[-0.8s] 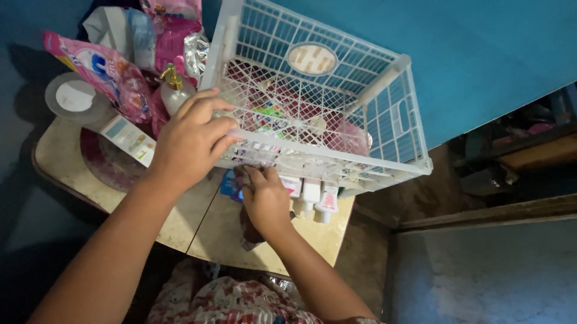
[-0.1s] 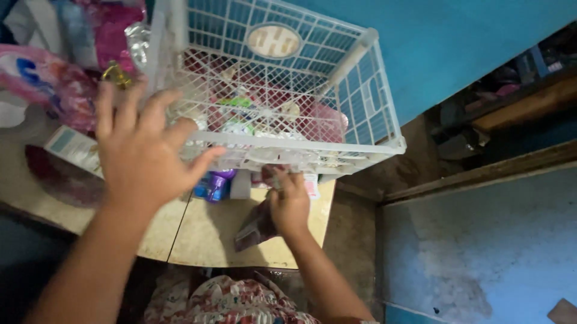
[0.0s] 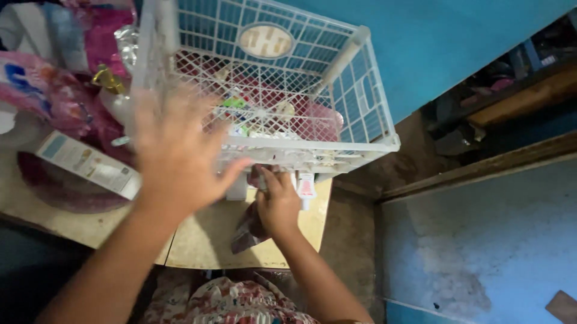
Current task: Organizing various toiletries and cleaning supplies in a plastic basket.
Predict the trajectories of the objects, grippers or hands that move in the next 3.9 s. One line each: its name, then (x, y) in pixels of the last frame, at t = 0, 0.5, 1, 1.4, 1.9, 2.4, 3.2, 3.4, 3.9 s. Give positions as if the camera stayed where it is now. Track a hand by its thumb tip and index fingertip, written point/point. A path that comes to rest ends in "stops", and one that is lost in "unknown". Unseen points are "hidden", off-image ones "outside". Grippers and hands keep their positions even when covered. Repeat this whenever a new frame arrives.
dark red and grey cleaning cloth: (253, 219) (295, 213) (302, 214) (299, 215) (377, 135) (255, 190) (380, 77) (326, 11) (248, 119)
left hand: (249, 159)/(224, 126) (280, 167)/(289, 135) (277, 168)/(289, 136) (284, 159)/(283, 139) (290, 165)/(280, 129) (241, 147)/(265, 83) (277, 143)/(274, 90) (261, 87)/(248, 14) (155, 54)/(150, 2)
right hand: (263, 191)/(265, 170) (309, 189)/(314, 171) (321, 186)/(323, 176) (321, 184)/(322, 173) (418, 117)/(430, 101) (248, 145)/(241, 128) outside outside (242, 85)/(236, 68)

